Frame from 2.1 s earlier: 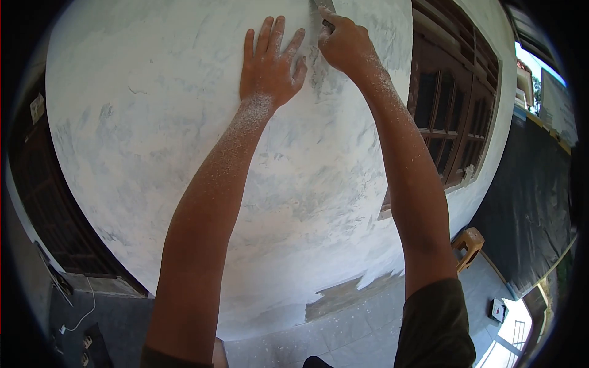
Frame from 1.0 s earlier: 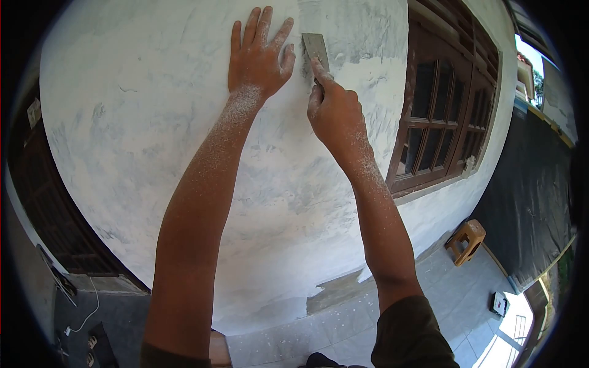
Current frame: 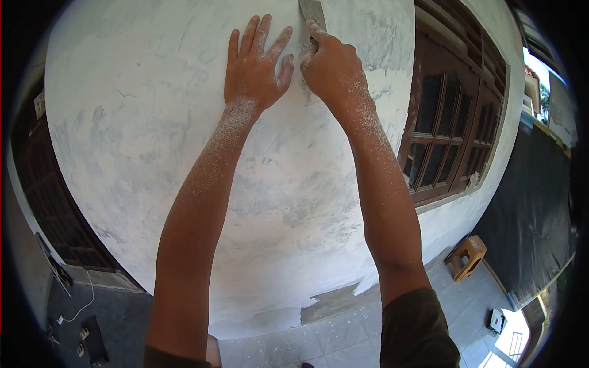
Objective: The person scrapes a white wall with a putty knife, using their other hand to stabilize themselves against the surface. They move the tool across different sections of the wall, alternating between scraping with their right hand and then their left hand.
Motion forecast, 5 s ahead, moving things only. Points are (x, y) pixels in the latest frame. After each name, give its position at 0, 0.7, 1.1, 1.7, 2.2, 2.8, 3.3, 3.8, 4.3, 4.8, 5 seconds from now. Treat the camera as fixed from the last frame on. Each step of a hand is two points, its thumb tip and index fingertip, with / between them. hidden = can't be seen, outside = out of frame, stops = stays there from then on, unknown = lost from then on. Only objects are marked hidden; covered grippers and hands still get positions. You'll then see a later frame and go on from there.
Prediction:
metal putty knife with black handle: (315, 25) (316, 4) (316, 15) (315, 8) (316, 55) (319, 64) (317, 95) (311, 89) (310, 105) (311, 74) (313, 92)
right hand: (314, 60)/(314, 36) (315, 38)/(316, 15) (317, 47)/(314, 26) (312, 40)/(314, 17) (312, 77)/(315, 53) (315, 102)/(320, 72) (311, 128)/(315, 96) (308, 132)/(311, 98) (306, 132)/(309, 100) (308, 113)/(311, 81) (309, 118)/(312, 88)

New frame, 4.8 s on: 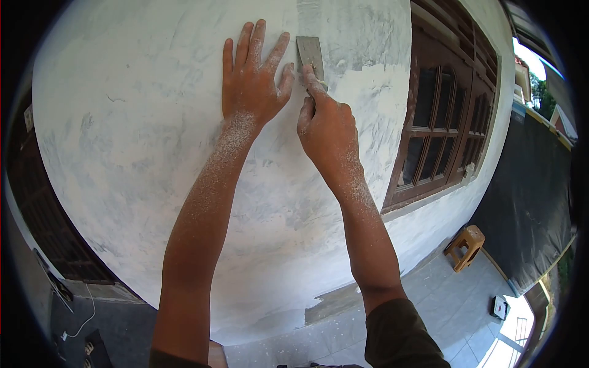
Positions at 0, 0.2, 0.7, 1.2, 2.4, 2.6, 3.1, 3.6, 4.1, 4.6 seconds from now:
metal putty knife with black handle: (312, 70) (314, 89) (314, 58) (315, 52) (314, 25) (313, 10) (316, 31) (319, 59) (315, 13) (320, 102)
right hand: (309, 110)/(311, 77) (311, 116)/(313, 85) (314, 94)/(314, 65) (312, 79)/(312, 55) (314, 52)/(312, 31) (317, 43)/(313, 18) (318, 64)/(314, 37) (316, 77)/(316, 49) (315, 52)/(315, 29) (317, 119)/(319, 86)

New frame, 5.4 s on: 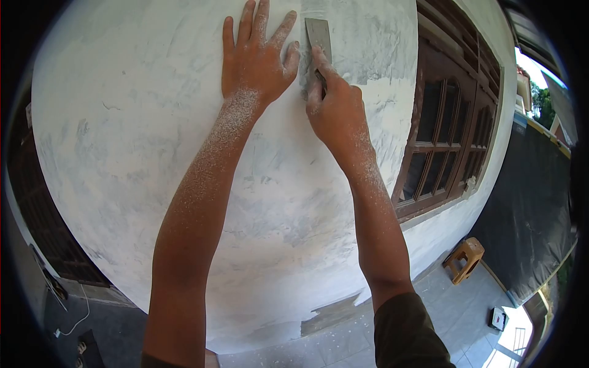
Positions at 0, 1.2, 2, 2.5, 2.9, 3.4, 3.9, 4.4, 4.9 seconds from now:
metal putty knife with black handle: (319, 52) (321, 79) (319, 52) (322, 29) (325, 99) (319, 106) (318, 105) (316, 85) (318, 62)
left hand: (291, 44)/(285, 11) (289, 46)/(285, 13) (291, 44)/(285, 12) (290, 43)/(284, 12) (290, 47)/(286, 12) (286, 75)/(285, 39) unknown
right hand: (318, 94)/(321, 63) (319, 115)/(321, 83) (318, 76)/(317, 47) (321, 70)/(322, 45) (324, 134)/(324, 101) (316, 147)/(320, 109) (315, 145)/(318, 109) (316, 120)/(316, 88) (319, 102)/(319, 69)

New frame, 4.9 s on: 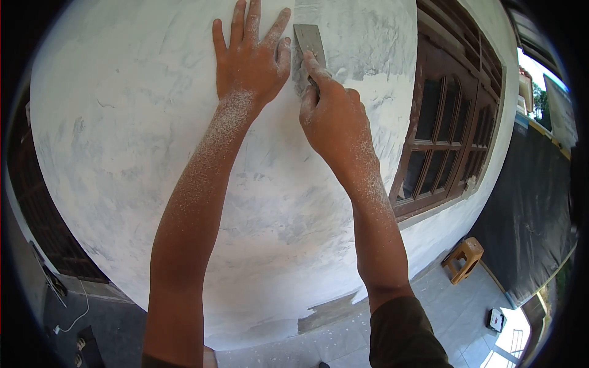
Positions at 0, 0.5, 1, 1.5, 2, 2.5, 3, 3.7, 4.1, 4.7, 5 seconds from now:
metal putty knife with black handle: (312, 57) (307, 43) (315, 23) (309, 37) (308, 8) (310, 64) (313, 10) (314, 36) (315, 71) (310, 13) (304, 10)
right hand: (313, 97)/(313, 64) (307, 76)/(308, 46) (312, 62)/(312, 35) (304, 64)/(307, 38) (303, 49)/(307, 25) (307, 85)/(310, 56) (308, 52)/(312, 26) (315, 82)/(317, 50) (313, 110)/(315, 73) (306, 57)/(310, 28) (301, 58)/(306, 28)

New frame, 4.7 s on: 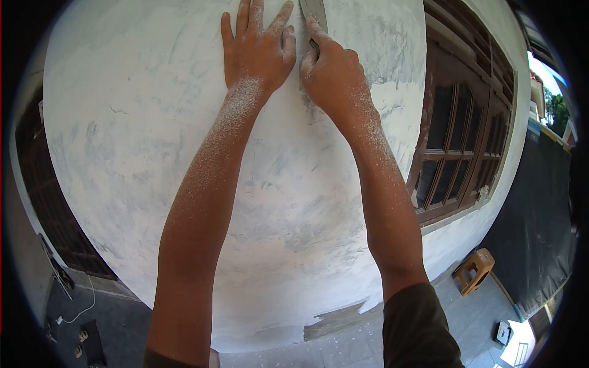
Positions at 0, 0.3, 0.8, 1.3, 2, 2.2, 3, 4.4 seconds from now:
metal putty knife with black handle: (315, 22) (310, 19) (316, 88) (317, 24) (306, 29) (299, 61) (284, 124) (294, 142)
left hand: (285, 30)/(280, 1) (285, 31)/(279, 1) (283, 29)/outside (284, 28)/(278, 1) (287, 43)/(285, 20) (289, 68)/(285, 81) (287, 110)/(289, 123) (300, 134)/(303, 155)
right hand: (313, 66)/(317, 37) (308, 67)/(312, 37) (311, 111)/(316, 77) (312, 67)/(316, 39) (297, 62)/(304, 33) (289, 96)/(301, 60) (320, 54)/(321, 20) (319, 54)/(322, 20)

